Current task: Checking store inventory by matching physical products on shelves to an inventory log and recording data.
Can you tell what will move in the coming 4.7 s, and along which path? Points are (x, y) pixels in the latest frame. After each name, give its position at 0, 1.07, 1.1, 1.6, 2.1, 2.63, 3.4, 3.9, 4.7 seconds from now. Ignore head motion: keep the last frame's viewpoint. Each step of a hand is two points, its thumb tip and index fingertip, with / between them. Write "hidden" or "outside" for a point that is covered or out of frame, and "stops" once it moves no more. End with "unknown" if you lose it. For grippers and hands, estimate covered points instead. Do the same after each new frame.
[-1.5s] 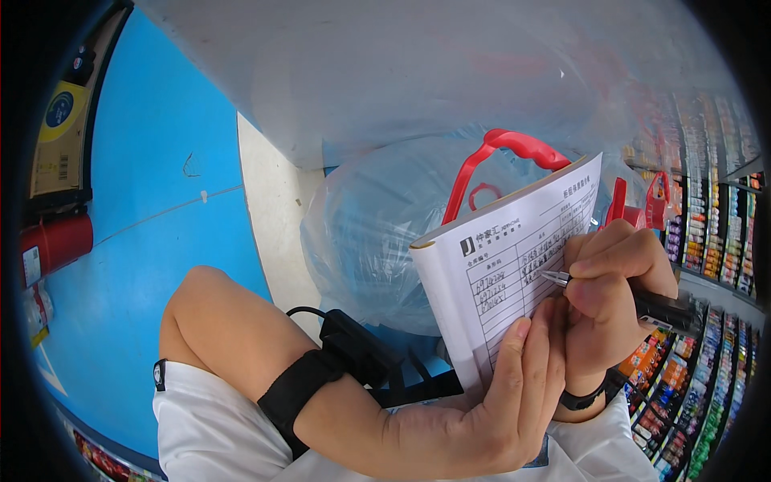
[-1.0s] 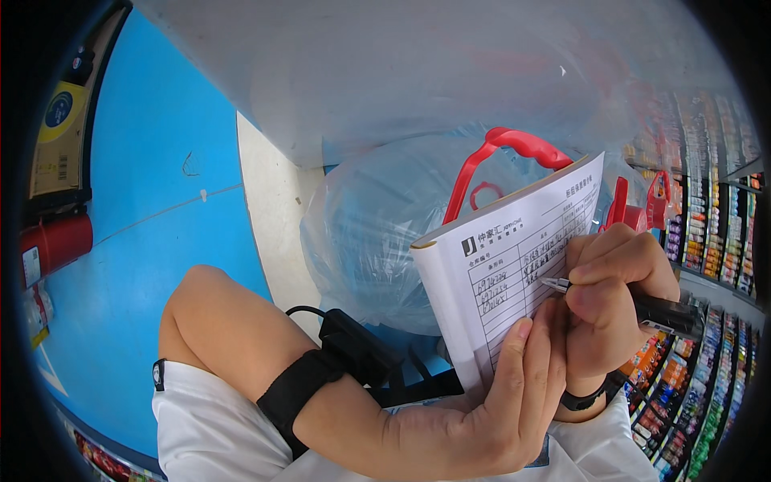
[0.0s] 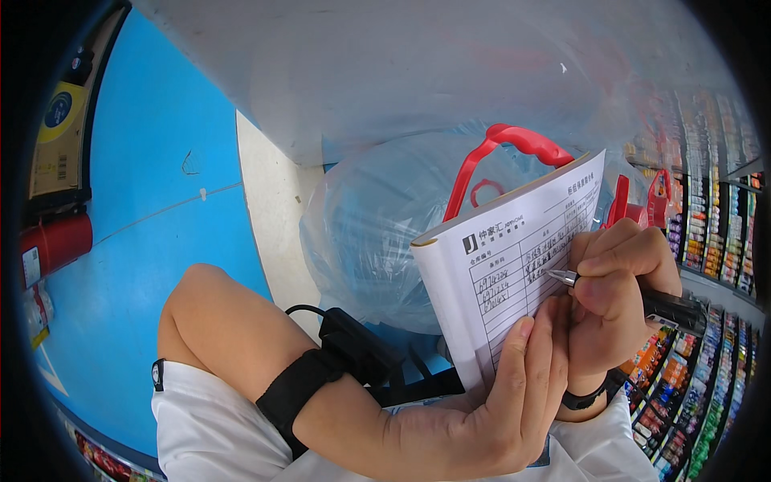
black pen: (631, 298) (622, 319) (621, 321) (622, 317) (616, 324) (615, 326) (620, 321) stops
white inventory log pad: (514, 275) (487, 286) (488, 286) (493, 287) stops
left hand: (530, 355)/(532, 326) (507, 379)/(499, 361) (506, 379)/(498, 363) (522, 361)/(518, 338) (527, 360)/(523, 337) (524, 368)/(520, 342) (520, 373)/(521, 346) (525, 360)/(523, 339) (522, 363)/(518, 340)
right hand: (586, 279)/(593, 274) (564, 296)/(574, 291) (564, 296)/(573, 291) (567, 297)/(569, 290) (559, 296)/(564, 293) (561, 301)/(566, 295) (563, 297)/(572, 291) (570, 305)/(578, 297) (580, 303)/(575, 288)

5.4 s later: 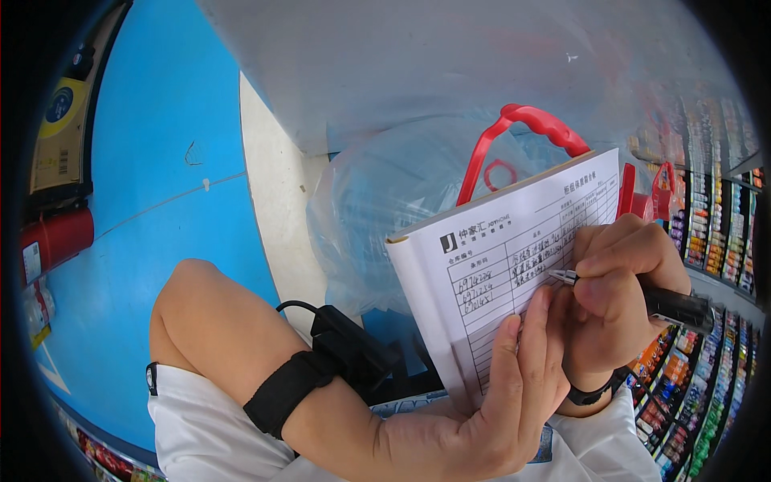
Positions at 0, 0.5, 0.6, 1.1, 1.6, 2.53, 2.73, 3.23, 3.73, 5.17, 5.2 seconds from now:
left hand: (539, 345)/(536, 323) (535, 346)/(532, 322) (539, 349)/(536, 327) (533, 368)/(513, 339) (537, 349)/(526, 326) unknown

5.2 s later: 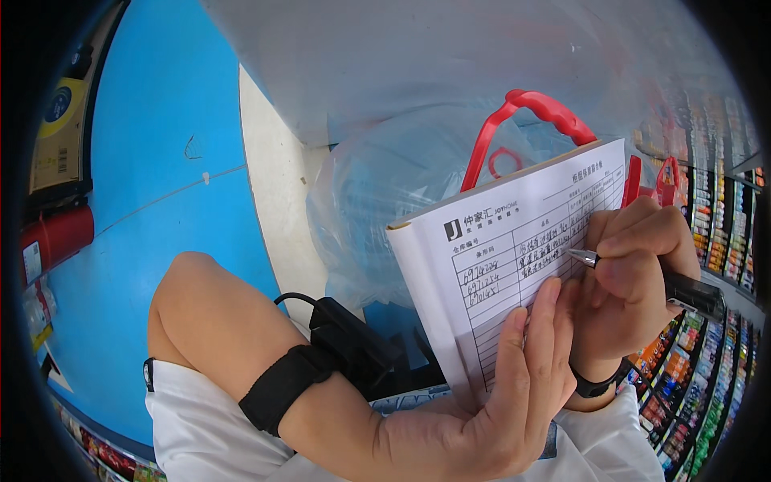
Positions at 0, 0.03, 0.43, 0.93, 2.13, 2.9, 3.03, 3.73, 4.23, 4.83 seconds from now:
black pen: (652, 280) (651, 279) (650, 286) (681, 271) hidden hidden hidden hidden hidden (675, 280)
white inventory log pad: (511, 263) (510, 263) (507, 267) (513, 241) (522, 226) (510, 234) (519, 234) (525, 233) (520, 230) (492, 253)
left hand: (549, 346)/(535, 320) (550, 346)/(535, 319) (547, 344)/(534, 319) (535, 356)/(512, 339) (497, 331)/(515, 303) (508, 344)/(518, 311) (510, 341)/(522, 310) (512, 341)/(526, 312) (523, 327)/(520, 318) (506, 337)/(502, 338)
right hand: (613, 261)/(610, 260) (613, 262)/(610, 261) (610, 267)/(608, 268) (636, 238)/(634, 240) unknown

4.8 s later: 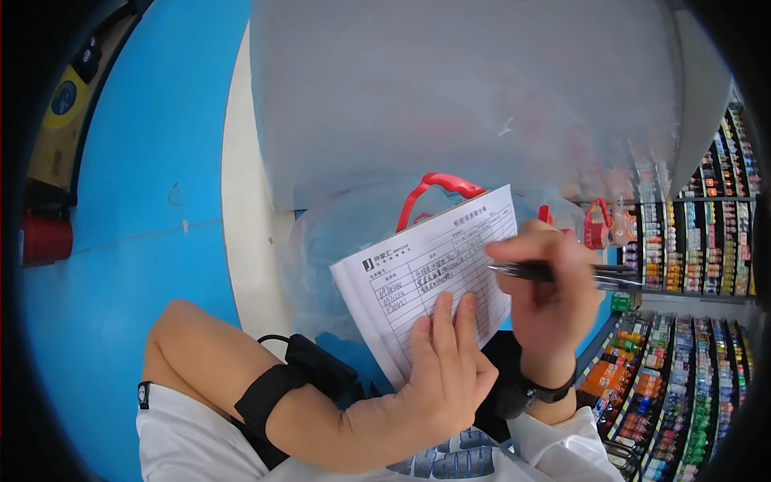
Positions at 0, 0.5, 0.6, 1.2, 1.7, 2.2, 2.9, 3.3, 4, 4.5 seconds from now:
black pen: (561, 274) (550, 275) (549, 272) (543, 273) (544, 275) (542, 270) (552, 268) (560, 251) (533, 276) (577, 279)
white inventory log pad: (431, 284) (436, 290) (438, 289) (439, 292) (438, 292) (440, 292) (437, 291) (433, 287) (411, 301) (429, 288)
left hand: (449, 349)/(444, 346) (473, 364)/(448, 356) (474, 367)/(450, 357) (467, 361)/(452, 355) (476, 371)/(448, 358) (474, 368)/(450, 355) (478, 372)/(446, 358) (471, 363)/(444, 358) (430, 374)/(422, 357) (460, 369)/(474, 336)
right hand: (559, 244)/(491, 257) (500, 278)/(504, 273) (505, 275)/(509, 272) (502, 272)/(504, 267) (500, 272)/(506, 269) (504, 268)/(510, 270) (510, 267)/(512, 267) (533, 248)/(535, 233) (487, 272)/(503, 251) (534, 269)/(550, 274)

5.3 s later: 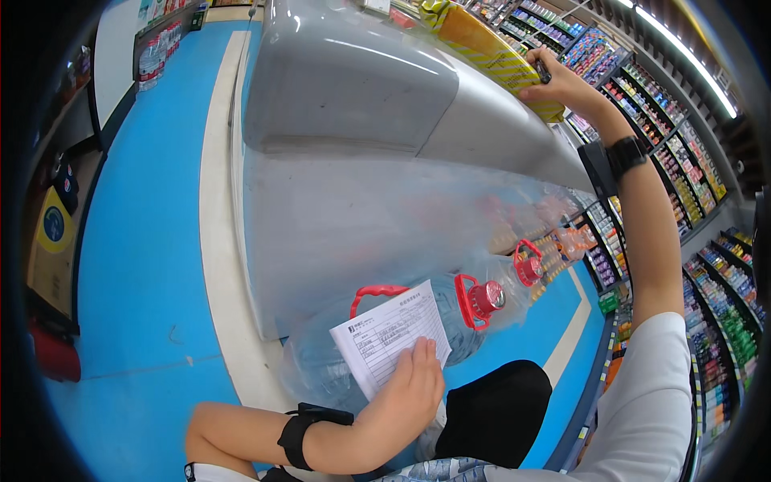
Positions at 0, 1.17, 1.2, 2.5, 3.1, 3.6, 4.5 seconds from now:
black pen: (542, 71) (543, 335) (538, 333) (687, 186) (575, 63) (552, 62) (577, 109)
yellow and green biscuit pack: (492, 54) (424, 282) (417, 286) (640, 113) (526, 50) (523, 60) (505, 43)
white inventory log pad: (390, 337) (385, 354) (384, 356) (391, 331) stops
left hand: (421, 393)/(431, 361) (409, 383)/(416, 354) (408, 382)/(415, 353) (417, 379)/(421, 352) (419, 379)/(423, 352) (420, 377)/(423, 349) (416, 379)/(417, 355)
right hand: (516, 91)/(521, 59) (485, 312)/(543, 315) (481, 314)/(538, 316) (655, 180)/(668, 145) (545, 70)/(564, 54) (520, 81)/(529, 54) (541, 93)/(576, 96)

